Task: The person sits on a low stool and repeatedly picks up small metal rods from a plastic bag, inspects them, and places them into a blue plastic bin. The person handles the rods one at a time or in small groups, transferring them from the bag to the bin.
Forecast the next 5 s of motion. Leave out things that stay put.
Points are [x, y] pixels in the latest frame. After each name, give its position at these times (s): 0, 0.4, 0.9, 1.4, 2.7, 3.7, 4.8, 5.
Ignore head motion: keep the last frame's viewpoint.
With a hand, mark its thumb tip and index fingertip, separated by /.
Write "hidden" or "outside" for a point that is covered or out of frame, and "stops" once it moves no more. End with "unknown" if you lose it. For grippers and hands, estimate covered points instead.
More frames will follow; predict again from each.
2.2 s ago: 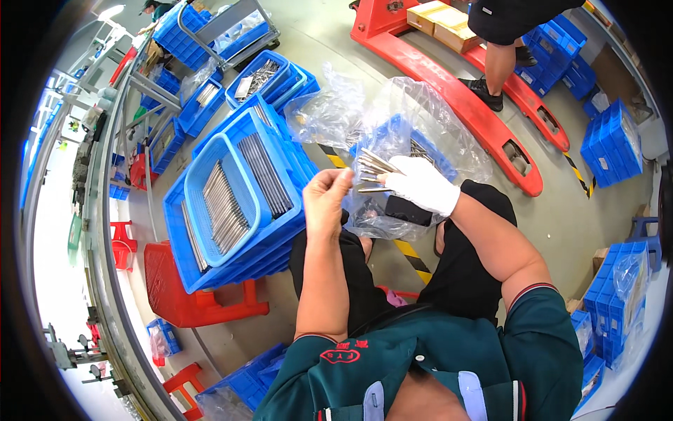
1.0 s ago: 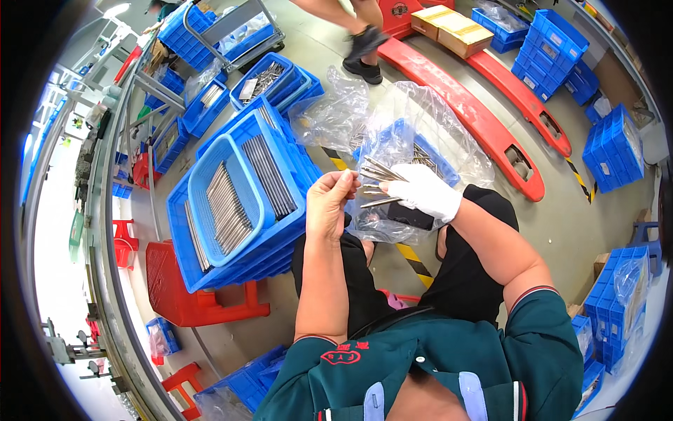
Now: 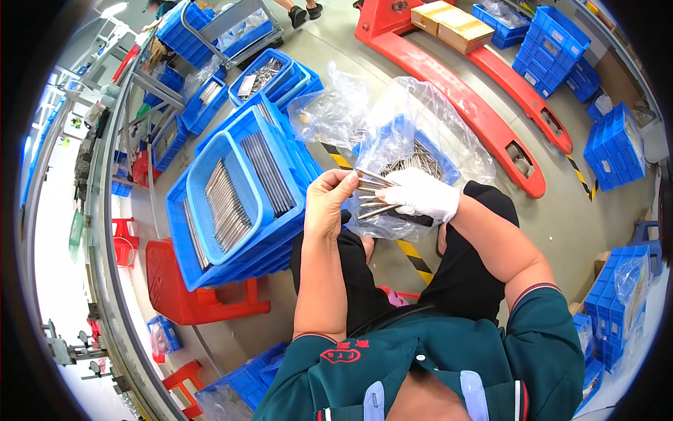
bunch of small metal rods: [377, 192] [376, 194] [376, 190] [375, 192] [373, 200] [373, 202] [371, 212] [381, 210]
left hand: [355, 177]/[355, 175] [357, 181]/[356, 179] [351, 174]/[358, 174] [352, 174]/[355, 175] [351, 177]/[352, 175] [351, 174]/[360, 178] [357, 167]/[368, 173] [390, 175]/[397, 181]
right hand: [381, 196]/[385, 203] [380, 199]/[388, 204] [381, 196]/[388, 203] [381, 196]/[390, 203] [378, 206]/[385, 206] [378, 205]/[385, 205] [368, 229]/[379, 233] [373, 223]/[376, 226]

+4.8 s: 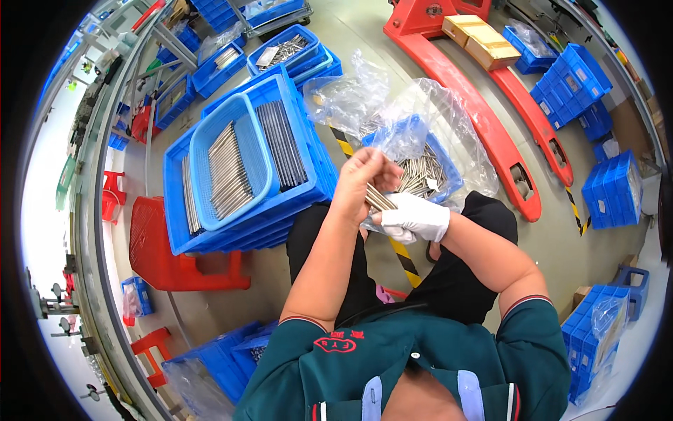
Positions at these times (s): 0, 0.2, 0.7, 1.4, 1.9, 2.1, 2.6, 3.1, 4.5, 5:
bunch of small metal rods: [381, 201] [391, 201] [401, 177] [395, 178] [386, 190] [376, 182] [402, 158] [404, 159] [393, 170] [393, 172]
left hand: [376, 153]/[385, 162] [407, 167]/[411, 176] [385, 156]/[403, 152] [379, 149]/[371, 153] [381, 155]/[371, 156] [358, 144]/[357, 151] [366, 151]/[374, 158] [377, 160]/[380, 163] [366, 155]/[370, 158] [374, 166]/[373, 168]
right hand: [375, 217]/[385, 223] [381, 212]/[383, 215] [400, 150]/[400, 151] [399, 159]/[392, 177] [384, 194]/[380, 205] [383, 188]/[385, 201] [404, 166]/[407, 178] [405, 171]/[408, 172] [400, 175]/[402, 188] [400, 176]/[402, 191]

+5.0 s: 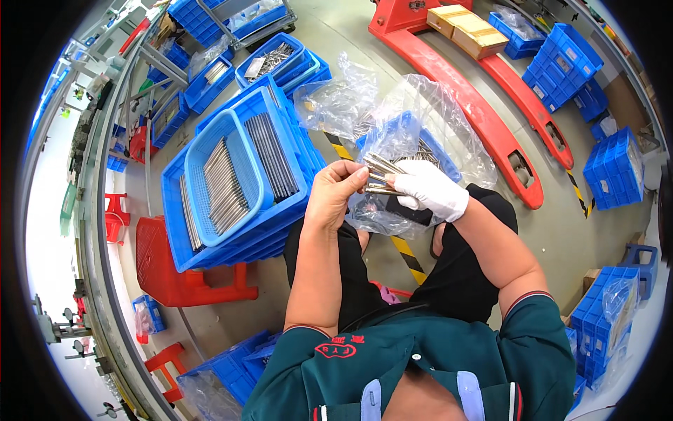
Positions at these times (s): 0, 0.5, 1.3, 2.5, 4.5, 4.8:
bunch of small metal rods: [384, 175] [386, 174] [385, 183] [381, 198] [384, 191] [394, 182]
left hand: [364, 170]/[365, 172] [361, 170]/[362, 172] [362, 172]/[361, 176] [362, 173]/[361, 173] [371, 168]/[374, 168] [353, 156]/[360, 164]
right hand: [391, 178]/[395, 193] [391, 179]/[395, 188] [388, 188]/[396, 195] [387, 203]/[393, 208] [391, 194]/[398, 202] [402, 183]/[404, 188]

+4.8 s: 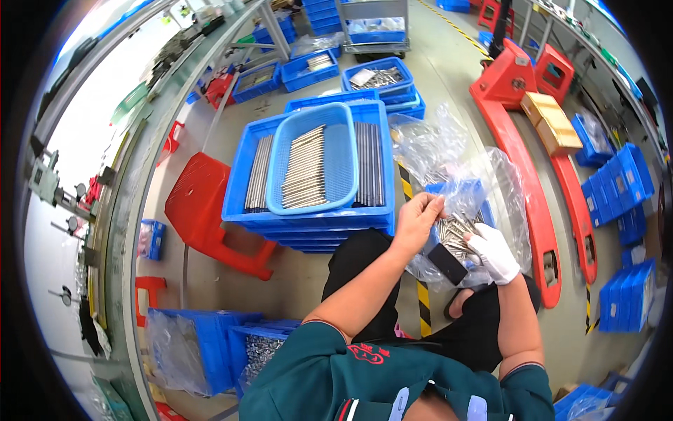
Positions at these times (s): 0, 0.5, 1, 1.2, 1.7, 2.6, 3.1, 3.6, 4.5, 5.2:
bunch of small metal rods: [462, 234] [434, 221] [317, 126] [307, 131] [306, 138] [317, 134] [320, 134] [318, 135] hidden hidden
left hand: [440, 198]/[441, 207] [419, 186]/[430, 194] [455, 207]/[462, 220] [456, 209]/[464, 201] [466, 213]/[472, 216] [461, 208]/[468, 214] [459, 208]/[467, 210] [456, 210]/[464, 212] [462, 214]/[468, 204] [459, 216]/[463, 205]
right hand: [468, 237]/[466, 241] [440, 239]/[441, 225] [324, 131]/[330, 127] [317, 130]/[320, 128] [314, 140]/[317, 136] [331, 124]/[331, 123] [334, 128]/[334, 123] [333, 129]/[333, 125] [313, 142]/[321, 139] [306, 151]/[317, 142]

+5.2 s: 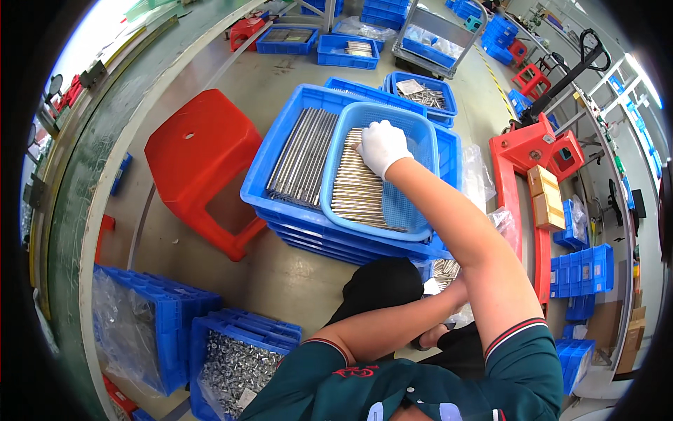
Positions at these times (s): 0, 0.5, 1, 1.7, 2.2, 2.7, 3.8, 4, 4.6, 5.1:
left hand: [500, 277]/[496, 264] [497, 281]/[500, 273] [491, 279]/[497, 276] [495, 272]/[496, 272] [486, 264]/[484, 274] [488, 259]/[490, 263] [483, 260]/[483, 266] [482, 263]/[483, 269] [485, 267]/[487, 272] [486, 270]/[487, 275]
right hand: [358, 146]/[371, 141] [361, 139]/[368, 135] [364, 137]/[368, 133] [386, 135]/[380, 134] [449, 143]/[447, 131] [479, 279]/[479, 279] [451, 261]/[451, 262] [450, 260]/[448, 262] [445, 268]/[444, 269] [419, 275]/[421, 275]

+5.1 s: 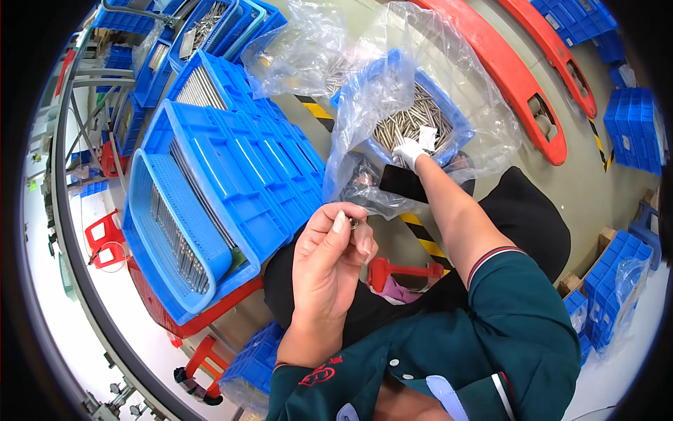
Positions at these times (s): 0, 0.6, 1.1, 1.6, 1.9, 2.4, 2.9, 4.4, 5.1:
bunch of small metal rods: hidden hidden hidden [391, 143] [420, 112] [362, 160] [350, 162] [373, 196] [392, 186]
small metal nut: [352, 222] [350, 224] [346, 223] [333, 221] [323, 202] hidden hidden hidden [338, 192]
left hand: [338, 219]/[358, 214] [332, 218]/[353, 212] [333, 220]/[354, 214] [316, 214]/[340, 207] [301, 197]/[331, 195] [308, 151]/[335, 128] [322, 144]/[343, 148] [276, 170]/[299, 174] [312, 190]/[334, 184]
right hand: [392, 151]/[393, 149] [411, 140]/[408, 137] [398, 147]/[398, 148] [399, 146]/[399, 147] [408, 98]/[406, 100] [348, 154]/[347, 130] [347, 144]/[350, 142] [382, 213]/[386, 217] [399, 214]/[402, 207]

